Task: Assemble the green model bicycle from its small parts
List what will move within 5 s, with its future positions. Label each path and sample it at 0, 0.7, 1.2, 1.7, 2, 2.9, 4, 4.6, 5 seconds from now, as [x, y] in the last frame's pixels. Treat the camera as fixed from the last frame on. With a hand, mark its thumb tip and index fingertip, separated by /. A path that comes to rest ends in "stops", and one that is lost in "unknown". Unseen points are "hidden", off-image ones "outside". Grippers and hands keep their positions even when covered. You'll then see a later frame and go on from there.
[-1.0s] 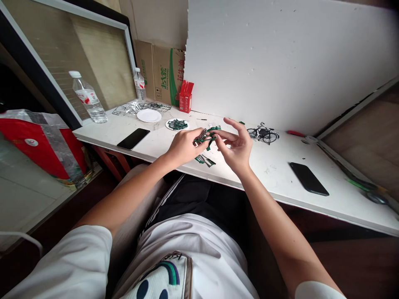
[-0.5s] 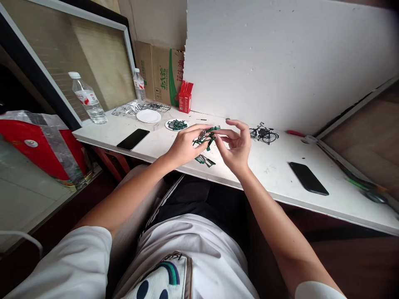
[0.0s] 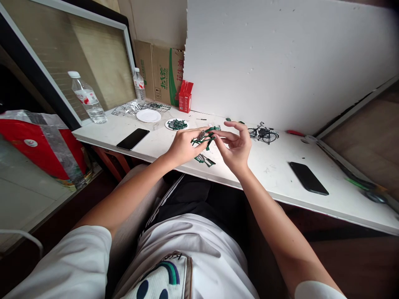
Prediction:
green spoked model wheel: hidden hidden hidden [236, 148] [239, 148] [236, 128] [224, 137] [225, 134] [227, 136]
left hand: [207, 141]/[213, 132] [206, 141]/[210, 135] [206, 141]/[208, 136] [218, 143]/[215, 139] [214, 138]/[213, 136] [208, 140]/[209, 138] [208, 142]/[214, 136] [214, 145]/[216, 139] [214, 145]/[218, 135]
right hand: [216, 141]/[224, 126] [215, 138]/[219, 127] [232, 130]/[226, 130] [236, 150]/[238, 142] [238, 150]/[240, 141] [237, 135]/[240, 127] [226, 149]/[226, 137] [224, 143]/[226, 134] [223, 148]/[226, 136]

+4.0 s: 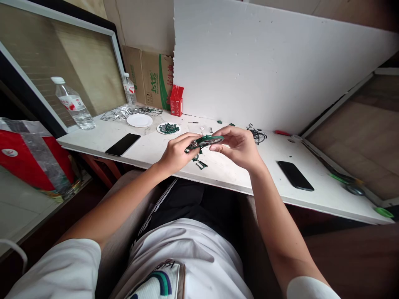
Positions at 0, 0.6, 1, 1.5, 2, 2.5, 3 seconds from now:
left hand: [197, 145]/[203, 139] [203, 148]/[205, 142] [202, 148]/[206, 138] [201, 149]/[210, 139] [200, 155]/[210, 136] [209, 158]/[208, 137] [204, 147]/[204, 136]
right hand: [213, 152]/[214, 140] [211, 146]/[214, 137] [210, 151]/[213, 139] [208, 154]/[212, 141] [214, 141]/[211, 144] [210, 145]/[212, 143] [207, 148]/[211, 144]

